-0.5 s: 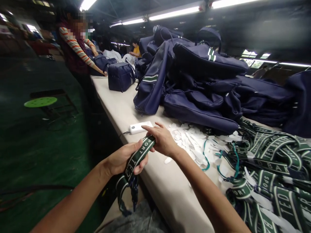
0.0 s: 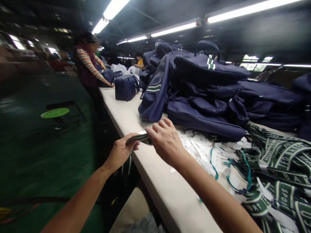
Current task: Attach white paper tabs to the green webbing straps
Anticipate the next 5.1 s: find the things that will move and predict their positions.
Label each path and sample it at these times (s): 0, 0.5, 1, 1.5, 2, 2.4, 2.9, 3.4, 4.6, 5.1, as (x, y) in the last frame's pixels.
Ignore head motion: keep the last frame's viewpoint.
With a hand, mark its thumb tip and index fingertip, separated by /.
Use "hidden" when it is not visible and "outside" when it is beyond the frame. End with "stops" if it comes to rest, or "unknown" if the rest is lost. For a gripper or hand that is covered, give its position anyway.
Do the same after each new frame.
green lettered webbing strap: (138, 138) (135, 148) (147, 147) (144, 151) (143, 147) (147, 135) (147, 140) (152, 138) (144, 163) (103, 167)
left hand: (139, 139)/(141, 139) (136, 148)/(137, 135) (141, 155)/(147, 147) (145, 173)/(145, 147) (140, 165)/(154, 153) (142, 132)/(157, 138) (144, 141)/(148, 149) (147, 146)/(151, 140) (144, 174)/(145, 183) unknown
right hand: (150, 137)/(145, 134) (131, 160)/(133, 147) (158, 149)/(150, 137) (157, 154)/(143, 140) (153, 140)/(147, 128) (155, 121)/(152, 113) (157, 126)/(154, 118) (164, 127)/(162, 119) (152, 140)/(155, 137) (134, 164)/(134, 168)

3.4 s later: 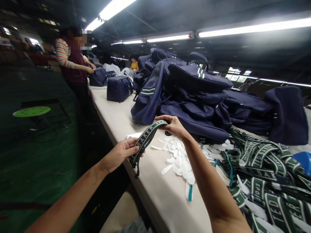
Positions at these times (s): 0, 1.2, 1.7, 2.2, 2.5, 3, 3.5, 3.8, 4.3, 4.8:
green lettered webbing strap: (145, 139) (138, 163) (93, 169) (89, 157) (116, 143) (125, 142) (128, 146) (124, 143) (133, 155) (141, 164)
left hand: (140, 147)/(144, 141) (137, 173)/(137, 183) unknown
right hand: (157, 128)/(155, 121) (146, 140)/(149, 138) (127, 165)/(125, 169) (114, 170)/(114, 169) (122, 163)/(116, 162) (129, 153)/(123, 153) (136, 143)/(129, 144) (136, 145)/(120, 154) (133, 156)/(125, 152) (137, 153)/(132, 158)

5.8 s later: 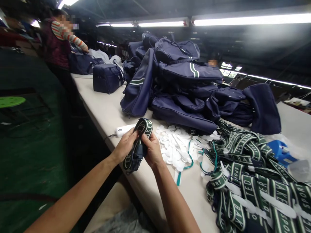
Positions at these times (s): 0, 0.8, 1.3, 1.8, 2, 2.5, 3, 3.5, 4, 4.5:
green lettered webbing strap: (138, 146) (143, 154) (151, 154) (150, 168) (148, 168) (140, 155) (138, 148) (143, 146) (143, 147) (141, 148)
white paper tab: hidden hidden hidden hidden hidden hidden (180, 142) (154, 149) (156, 152) (144, 147)
left hand: (141, 130)/(144, 130) (153, 147)/(151, 152) (153, 159)/(153, 157) (150, 166)/(151, 174) (150, 165)/(148, 171) (140, 155)/(143, 159) (136, 148)/(142, 152) (143, 143)/(147, 156) (147, 142)/(146, 149) (143, 145)/(142, 150)
right hand: (143, 134)/(144, 132) (154, 139)/(156, 134) (160, 133)/(163, 130) (159, 141)/(160, 145) (167, 142)/(164, 147) (173, 151)/(175, 151) (176, 140)/(177, 144) (150, 147)/(148, 153) (150, 147)/(151, 148) (146, 151)/(142, 155)

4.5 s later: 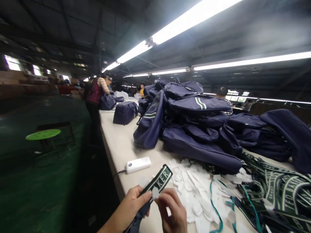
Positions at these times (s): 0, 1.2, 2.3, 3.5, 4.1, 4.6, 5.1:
green lettered webbing strap: (152, 193) (162, 212) (152, 229) (165, 207) (150, 219) (160, 203) (160, 202)
white paper tab: (155, 192) (155, 206) (155, 205) hidden (154, 205) (155, 204) (158, 204)
left hand: (154, 189)/(153, 196) (151, 208)/(154, 216) (157, 199)/(154, 202) (152, 201)/(152, 211) (157, 197)/(151, 204) (154, 203)/(154, 213) (154, 198)/(153, 203)
right hand: (158, 200)/(153, 204) (156, 208)/(155, 212) (158, 206)/(159, 213) (156, 201)/(156, 211) (158, 202)/(157, 208) (157, 205)/(157, 219) (161, 200)/(162, 218)

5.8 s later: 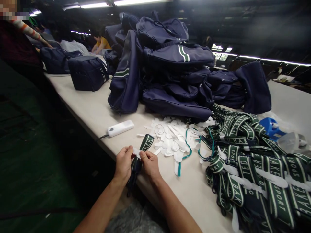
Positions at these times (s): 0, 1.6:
green lettered webbing strap: (139, 157) (147, 155)
white paper tab: (137, 152) (150, 148)
left hand: (134, 146)/(133, 151) (127, 143)/(132, 144)
right hand: (141, 151)/(142, 162) (146, 150)/(147, 152)

